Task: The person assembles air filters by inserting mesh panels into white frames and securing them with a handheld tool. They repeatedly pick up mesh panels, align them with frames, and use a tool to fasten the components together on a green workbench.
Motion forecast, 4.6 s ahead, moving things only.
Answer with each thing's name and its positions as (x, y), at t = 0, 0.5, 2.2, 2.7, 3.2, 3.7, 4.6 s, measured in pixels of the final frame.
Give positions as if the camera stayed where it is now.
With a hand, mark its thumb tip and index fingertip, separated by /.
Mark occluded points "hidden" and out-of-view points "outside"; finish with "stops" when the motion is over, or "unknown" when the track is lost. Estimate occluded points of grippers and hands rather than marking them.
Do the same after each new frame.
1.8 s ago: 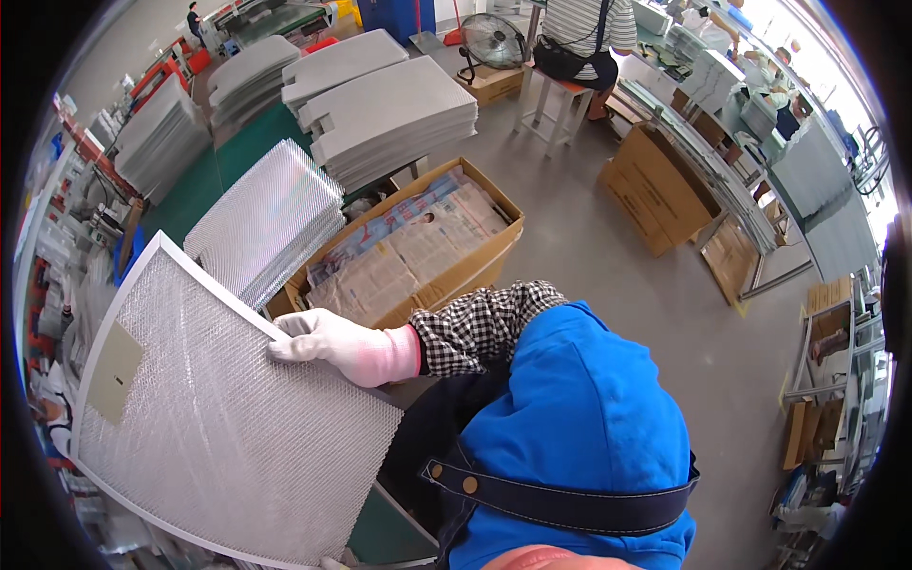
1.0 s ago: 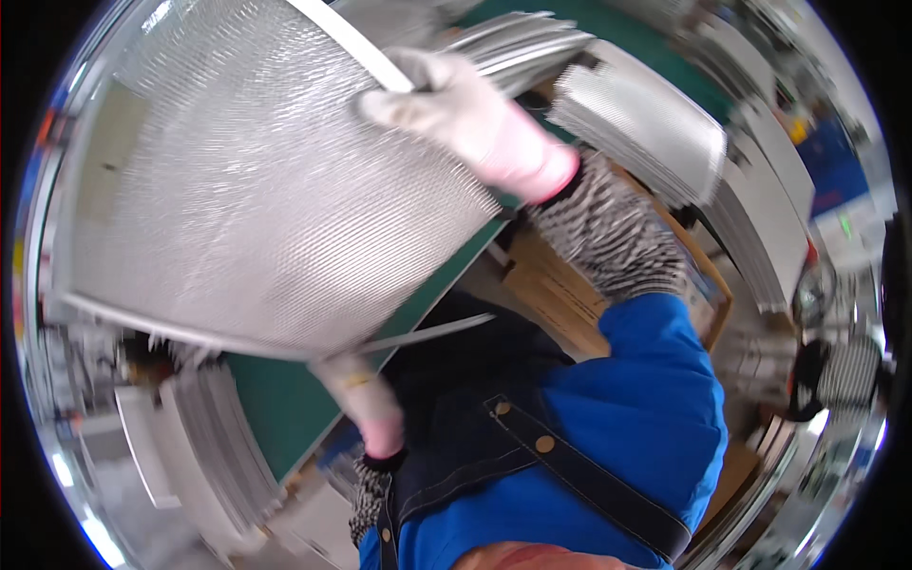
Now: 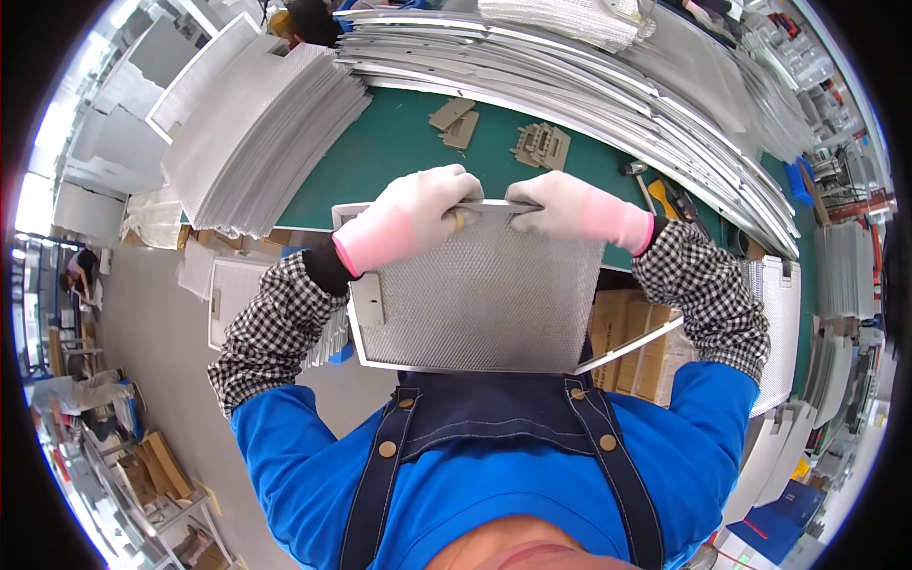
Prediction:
white-framed mesh filter: (477, 292) (491, 301) (593, 162) (545, 259) (527, 250) (556, 256) (561, 267)
left hand: (469, 215)/(470, 202) (493, 233)/(493, 217) (456, 101)/(446, 101) (472, 171)/(447, 122) (533, 175)/(524, 154) (517, 189)/(508, 171) (546, 212)/(484, 131)
right hand: (518, 222)/(513, 210) (535, 237)/(540, 231) (705, 200)/(706, 208) (624, 187)/(618, 186) (570, 167)/(563, 146) (604, 205)/(598, 177) (581, 228)/(556, 191)

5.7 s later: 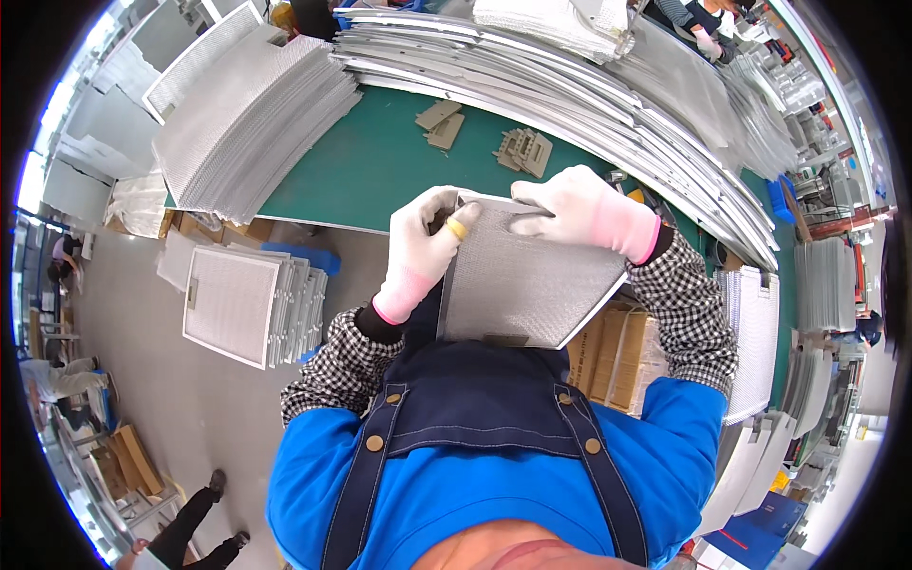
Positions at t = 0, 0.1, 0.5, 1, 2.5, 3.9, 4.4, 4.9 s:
white-framed mesh filter: (524, 278) (526, 276) (503, 284) (509, 278) (400, 127) (393, 127) (399, 124) (402, 118)
small mallet: hidden hidden hidden hidden (594, 101) (625, 221) stops
power screwdriver with gray screw feeder: hidden hidden hidden hidden outside outside (566, 12) (672, 57)
left hand: (471, 208)/(466, 207) (474, 202)/(468, 208) (472, 203)/(481, 190) (473, 178)/(482, 173) (564, 129)/(541, 108) (550, 129)/(531, 102) (570, 130)/(566, 107) (562, 137)/(556, 121)
right hand: (514, 233)/(523, 205) (515, 228)/(529, 199) (531, 225)/(535, 198) (528, 217)/(536, 179) (618, 132)/(598, 94) unknown

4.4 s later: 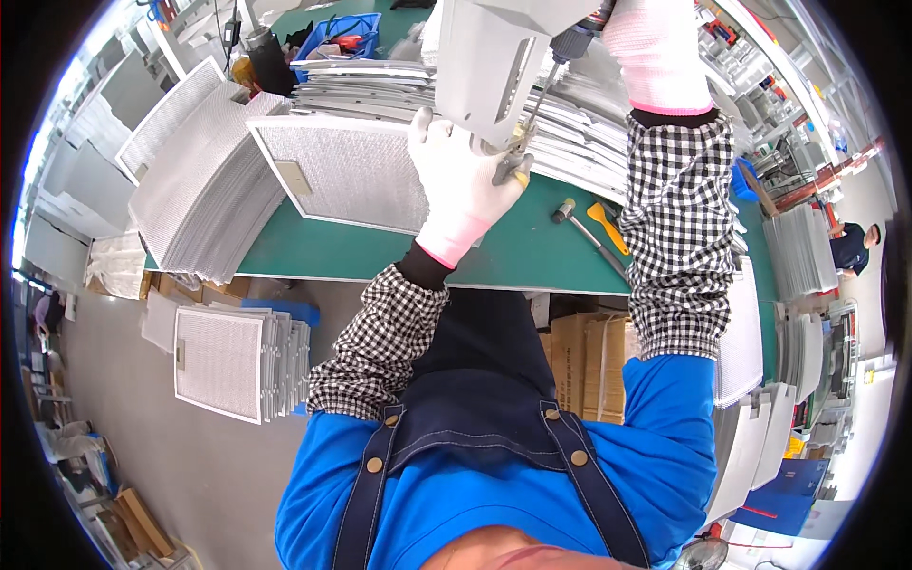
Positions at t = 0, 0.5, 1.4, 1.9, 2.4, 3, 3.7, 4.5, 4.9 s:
white-framed mesh filter: (368, 174) (370, 167) (397, 204) (399, 233) (475, 267) (504, 276) stops
power screwdriver with gray screw feeder: (513, 50) (616, 78) (666, 93) hidden hidden hidden (511, 127) (508, 113) (521, 113)
left hand: (528, 161)/(522, 140) (521, 168)/(514, 154) (397, 231)/(334, 188) (260, 194)/(266, 174) (411, 211)/(422, 198) (487, 235)/(481, 213) (477, 248)/(487, 221) (474, 245)/(475, 224) (500, 247)/(504, 208)
right hand: outside outside (737, 49)/(709, 8) unknown

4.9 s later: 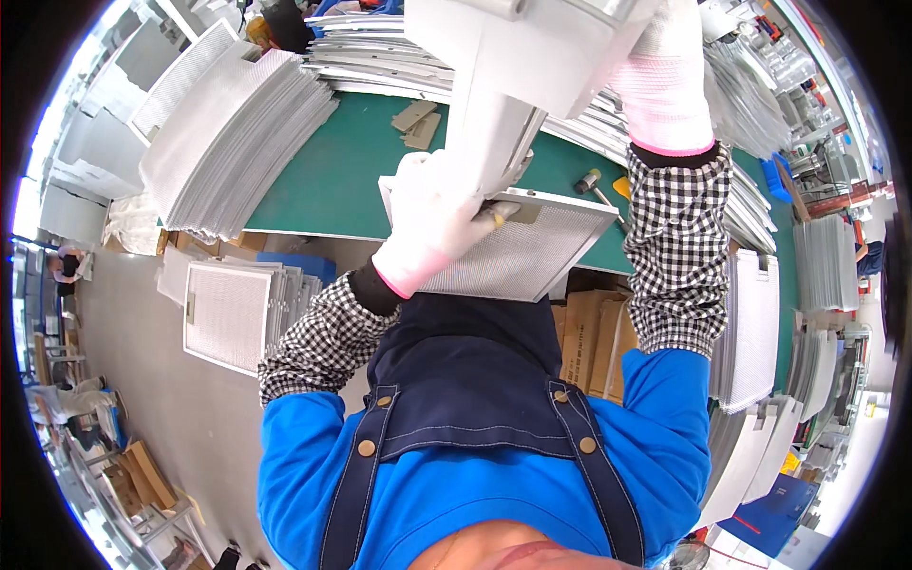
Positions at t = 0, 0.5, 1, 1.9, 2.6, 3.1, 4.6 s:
white-framed mesh filter: (506, 249) (506, 248) (505, 248) (491, 232) (406, 126) (254, 148) (225, 320)
power screwdriver with gray screw feeder: (520, 64) (530, 64) (521, 63) (492, 52) hidden hidden hidden
left hand: (502, 211)/(507, 169) (516, 207)/(503, 165) (512, 210)/(497, 179) (462, 175)/(429, 113) (315, 146)/(332, 146) (154, 238)/(166, 219) (280, 52)/(263, 48)
right hand: outside outside outside outside (723, 114)/(733, 111) (697, 116)/(708, 108) (633, 58)/(637, 48)

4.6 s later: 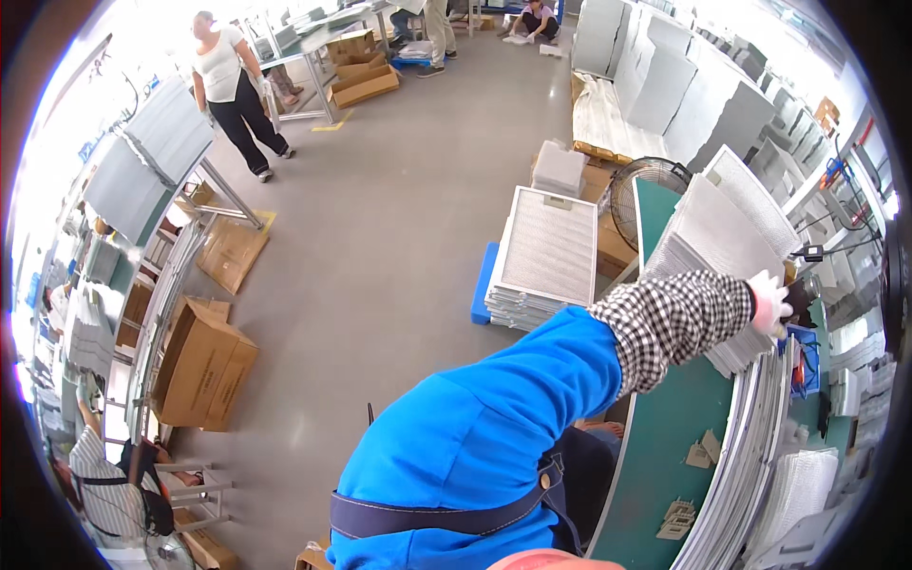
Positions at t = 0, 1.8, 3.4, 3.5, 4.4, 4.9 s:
stack of notched mesh sheets: hidden (636, 526) (619, 516) (618, 516) (604, 519) (610, 518)
left hand: (777, 337)/(780, 312) (734, 444)/(729, 484) (707, 455)/(698, 482) (706, 455)/(697, 482) (712, 442)/(699, 484) (712, 450)/(698, 485)

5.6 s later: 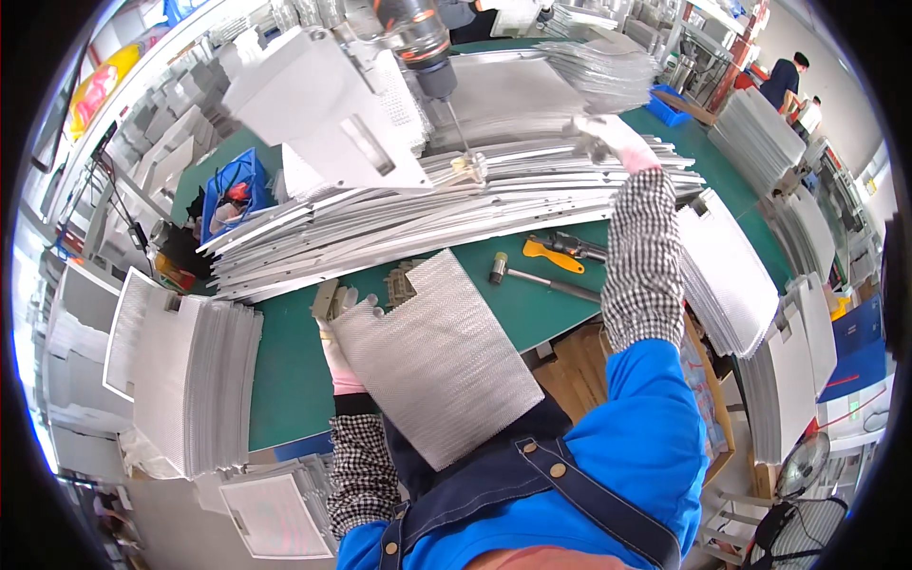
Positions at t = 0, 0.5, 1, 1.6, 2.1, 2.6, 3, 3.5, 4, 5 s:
stack of notched mesh sheets: (436, 356) (441, 358) (442, 364) (441, 372) (438, 364) (444, 362) (436, 360) (445, 373) (422, 350) (454, 447)
thin notched mesh sheet: (506, 97) (510, 98) (504, 296) (454, 371) hidden hidden hidden hidden hidden hidden
coarse notched mesh sheet: (727, 268) (727, 268) (727, 268) (727, 268) (727, 268) (735, 275) (642, 269) (445, 380) hidden hidden
left hand: (317, 314)/(343, 285) (317, 309)/(350, 284) (317, 309)/(364, 283) (309, 315)/(360, 284) (312, 325)/(346, 283) (321, 316)/(358, 283) (307, 317)/(351, 283) (310, 314)/(356, 287) (276, 325)/(334, 271) (378, 481)/(428, 385)
right hand: (575, 119)/(568, 127) (592, 111)/(590, 107) (563, 317)/(555, 292) (514, 357)/(503, 333) (599, 291)/(602, 274) (727, 280)/(730, 257) (727, 261)/(741, 243) (500, 315)/(489, 300) (500, 322)/(502, 281) (514, 327)/(502, 309)

